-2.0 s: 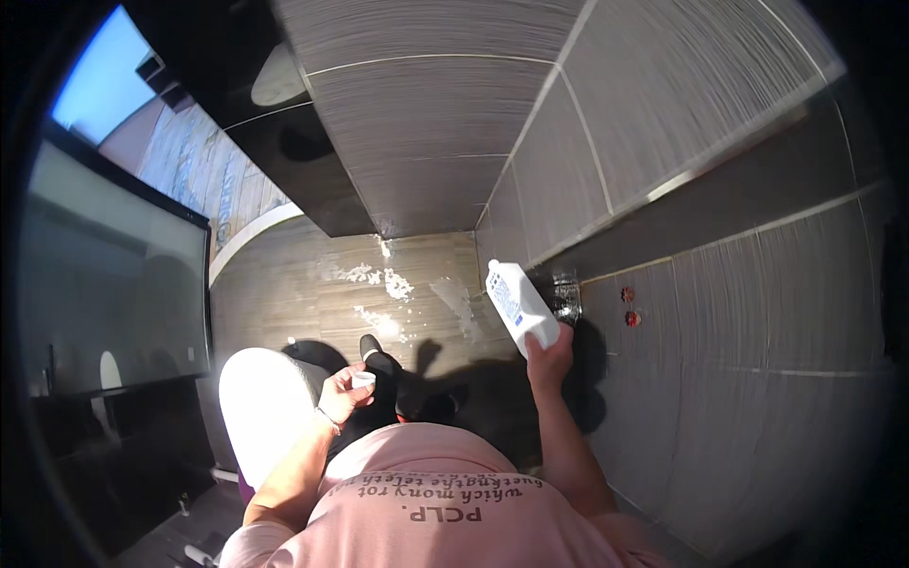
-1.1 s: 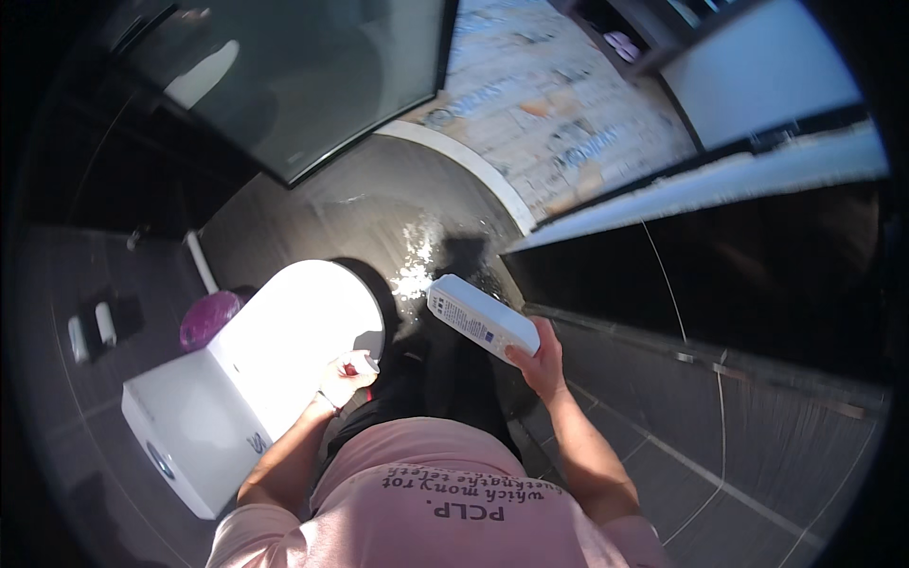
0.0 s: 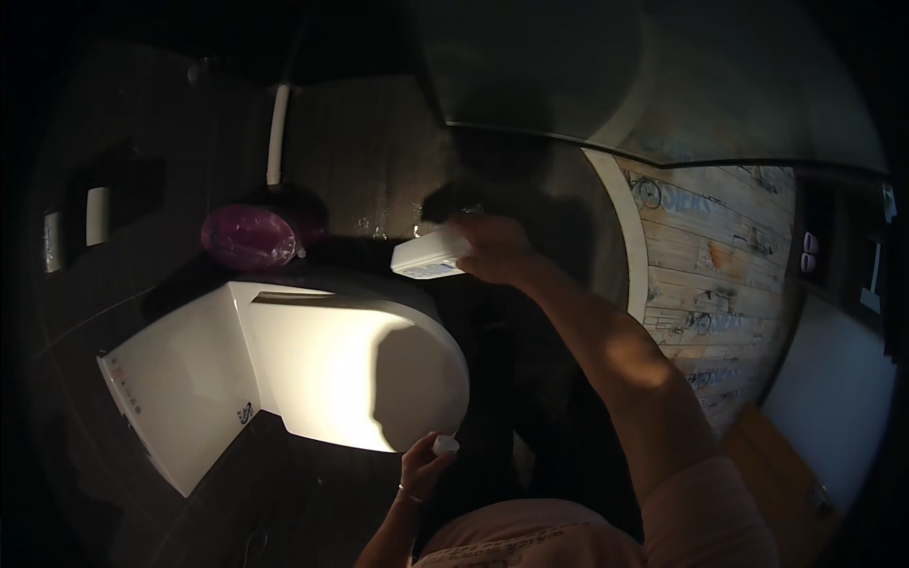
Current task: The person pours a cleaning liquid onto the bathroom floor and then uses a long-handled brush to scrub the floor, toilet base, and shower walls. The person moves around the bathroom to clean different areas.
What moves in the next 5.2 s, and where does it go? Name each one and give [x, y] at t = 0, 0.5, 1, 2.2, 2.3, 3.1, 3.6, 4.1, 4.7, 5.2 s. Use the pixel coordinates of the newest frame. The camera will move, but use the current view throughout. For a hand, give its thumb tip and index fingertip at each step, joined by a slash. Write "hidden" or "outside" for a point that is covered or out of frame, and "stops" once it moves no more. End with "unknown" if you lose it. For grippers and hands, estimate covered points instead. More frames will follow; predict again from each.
white cleaner bottle: [435, 253] [512, 286] [691, 339] [855, 382] [853, 392] [869, 371] [874, 348] [872, 323] [862, 307] [863, 302]
white bottle cap: [446, 446] [436, 409] [629, 344] hidden hidden hidden hidden hidden [881, 296] [863, 306]
left hand: [452, 456]/[444, 435] [445, 420]/[429, 395] [638, 357]/[622, 308] unknown
right hand: [463, 263]/[457, 228] [559, 302]/[558, 267] [729, 367]/[730, 316] [849, 411]/[849, 406] [849, 422]/[845, 408] [865, 394]/[862, 384] [872, 367]/[869, 360] [872, 340]/[869, 332] [864, 324]/[860, 315] [858, 305]/[863, 298]

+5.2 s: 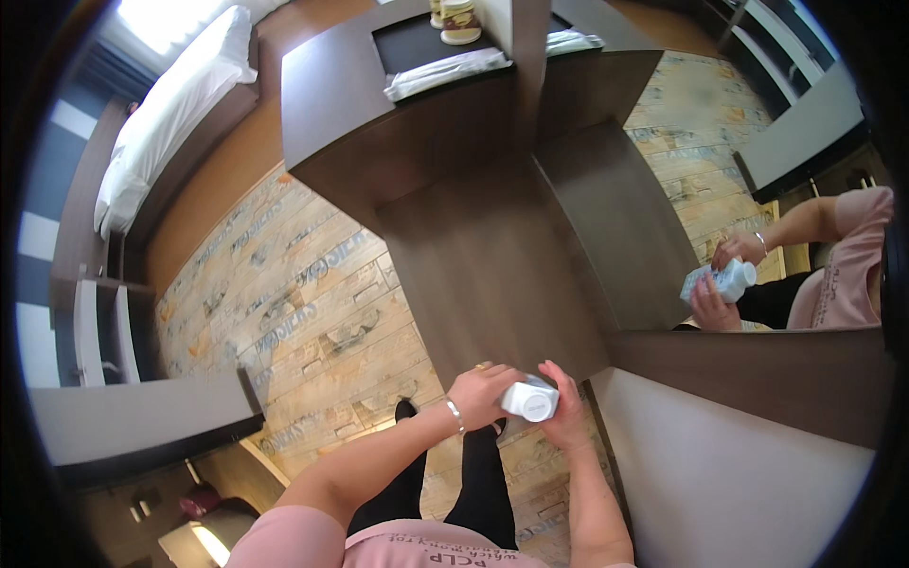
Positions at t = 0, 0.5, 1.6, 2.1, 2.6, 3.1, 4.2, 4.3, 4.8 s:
white cleaner bottle: [527, 398] [566, 351] hidden hidden hidden hidden hidden hidden hidden
white bottle cap: [537, 406] [591, 354] hidden hidden hidden hidden hidden hidden hidden
red long-handled brush: hidden [271, 565] [271, 565] [271, 565] [271, 565] [271, 565] [278, 564] [277, 567] [229, 530]
left hand: [515, 409]/[520, 377] [378, 469]/[363, 447] [285, 497]/[295, 500] [255, 513]/[265, 515] [239, 543]/[250, 549] [230, 546]/[236, 545] [242, 564]/[246, 562] [239, 561]/[243, 557] [237, 546]/[242, 543]
right hand: [530, 406]/[548, 370] [564, 366]/[586, 347] [267, 410]/[271, 401] [230, 448]/[232, 442] [201, 496]/[201, 495] [232, 539]/[235, 540] [279, 552]/[277, 550] [280, 556]/[278, 554] [228, 516]/[231, 515]

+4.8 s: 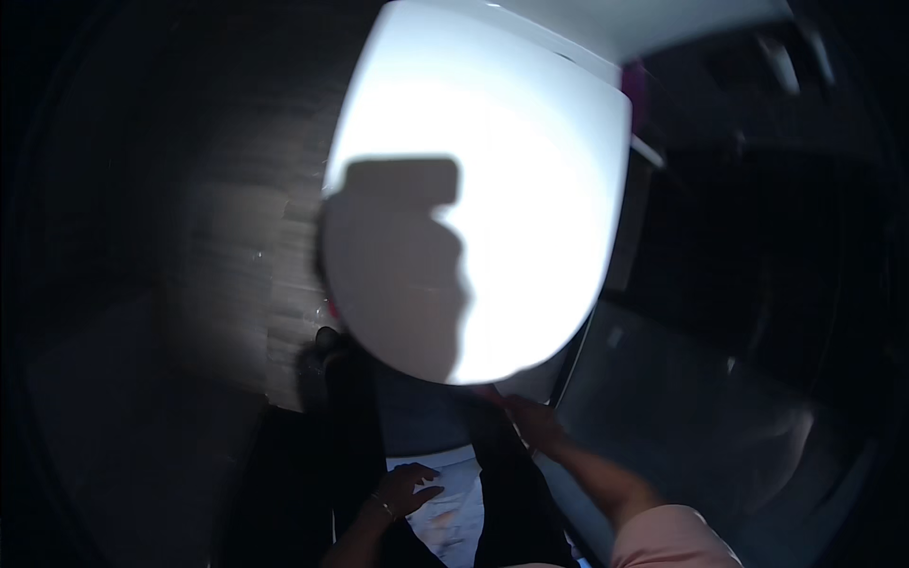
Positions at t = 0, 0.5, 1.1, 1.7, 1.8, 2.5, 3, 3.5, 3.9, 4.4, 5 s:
red long-handled brush: [490, 393] [556, 346] [500, 264] [524, 233] [530, 212] [530, 209] [529, 232] [507, 309] [497, 295] [521, 352] [610, 231]
left hand: [444, 492]/[437, 479] [562, 250]/[579, 204] [570, 251]/[575, 201] [566, 260]/[560, 205] [571, 263]/[566, 206] [571, 268]/[563, 211] [569, 269]/[561, 210] [569, 264]/[569, 206] [561, 264]/[564, 207] [536, 263]/[555, 206] [523, 260]/[540, 211]
right hand: [513, 412]/[506, 400] [558, 438]/[554, 416] [511, 349]/[513, 326] [523, 306]/[522, 286] [524, 275]/[522, 260] [525, 262]/[513, 264] [536, 288]/[527, 283] [519, 355]/[510, 348] [509, 375]/[504, 368] [544, 401]/[535, 392] [601, 316]/[593, 304]

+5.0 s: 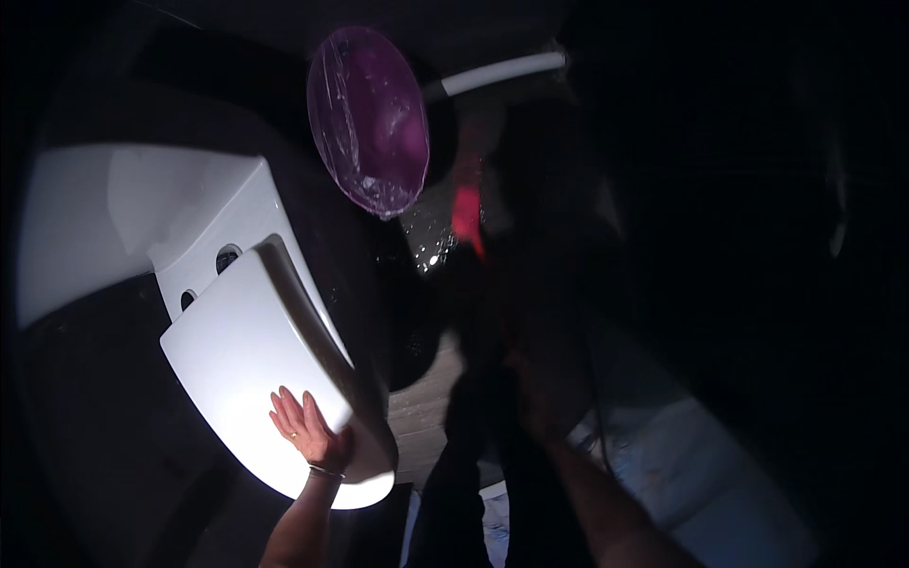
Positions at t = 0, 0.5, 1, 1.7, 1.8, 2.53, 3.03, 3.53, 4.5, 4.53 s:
red long-handled brush: [481, 258] [517, 224] [571, 170] [369, 103] [350, 108] [419, 130] [422, 77] [411, 88] [447, 151] [465, 157]
purple trash bin with liner: [369, 122] [369, 122] [449, 218] [501, 243] [506, 242] [517, 267] [475, 266] [481, 252] [439, 257] [432, 253]
left hand: [337, 422]/[304, 397] [414, 293]/[366, 280] [442, 308]/[448, 319] [489, 340]/[489, 342] [493, 337]/[490, 339] [504, 359]/[498, 358] [498, 356]/[498, 358] [498, 333]/[481, 328] [465, 338]/[456, 330] [456, 332]/[447, 326]
right hand: [517, 371]/[513, 352] [552, 334]/[553, 316] [661, 245]/[646, 216] [444, 94]/[415, 96] [398, 104]/[369, 105] [499, 102]/[494, 108] [522, 57]/[488, 55] [501, 90]/[485, 80] [542, 187]/[528, 168] [562, 197]/[548, 177]

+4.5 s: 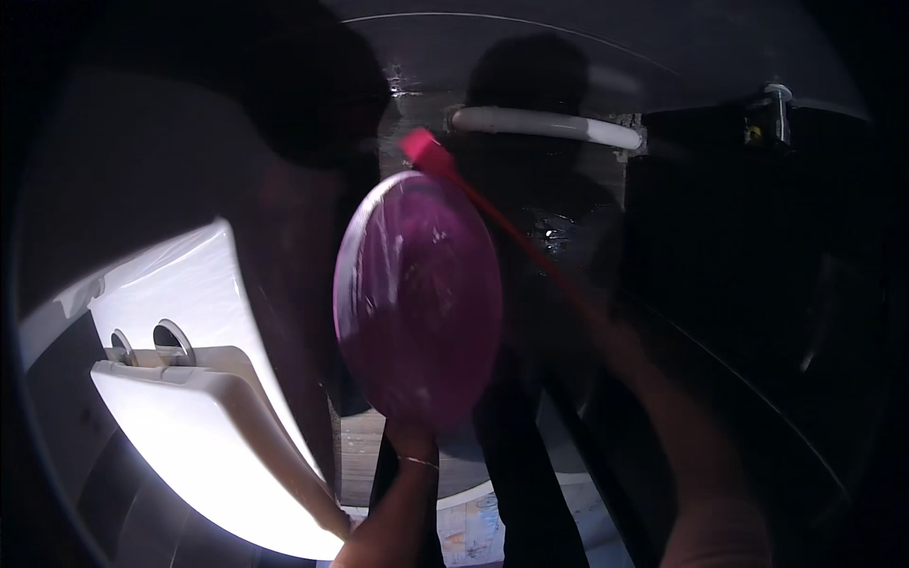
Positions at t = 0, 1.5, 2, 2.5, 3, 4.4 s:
red long-handled brush: [504, 224] [627, 410] [623, 387] [557, 372] [463, 339] [394, 449]
purple trash bin with liner: [418, 298] [395, 115] [388, 101] [424, 116] [416, 167] hidden
left hand: [424, 406]/[414, 393] [514, 482]/[508, 460] [416, 187]/[405, 167] [491, 168]/[469, 147] [325, 487]/[260, 459] [320, 564]/[270, 533]
right hand: [589, 324]/[583, 293] [647, 482]/[655, 458] [628, 467]/[640, 441] [609, 445]/[611, 418] [537, 413]/[530, 375] [410, 500]/[411, 485]

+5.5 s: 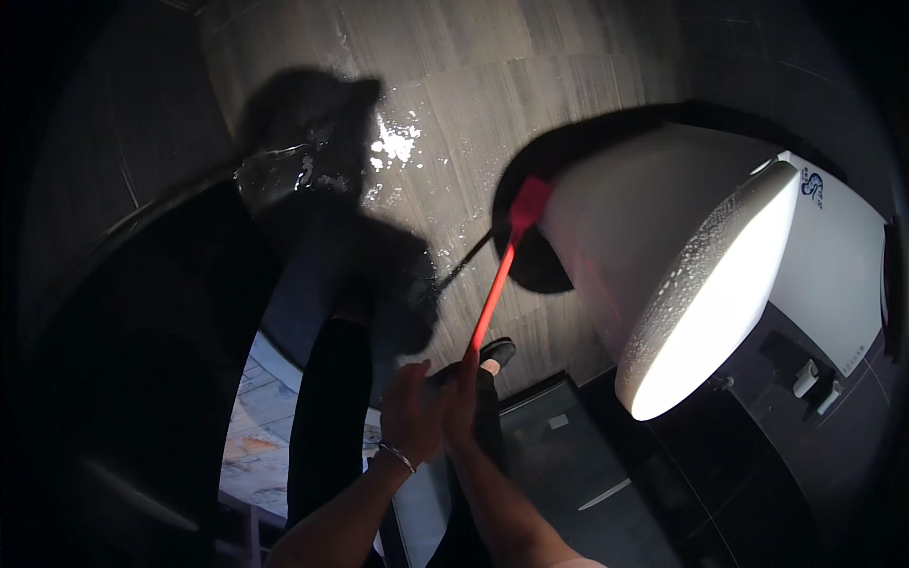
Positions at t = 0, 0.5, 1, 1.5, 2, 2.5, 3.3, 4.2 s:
red long-handled brush: [498, 281] [517, 232] [515, 200] [541, 165] [582, 129] [587, 129] [590, 111] [726, 104]
left hand: [442, 393]/[426, 365] [420, 348]/[410, 331] [415, 297]/[405, 282] [445, 185]/[436, 199] [500, 124]/[487, 148] [516, 129]/[504, 152] [520, 101]/[507, 105] [720, 198]/[677, 181]
right hand: [466, 353]/[481, 336] [470, 283]/[498, 263] [477, 219]/[465, 222] [480, 172]/[490, 173] [550, 132]/[564, 137] [561, 131]/[567, 138] [570, 118]/[566, 122] [762, 134]/[747, 111]

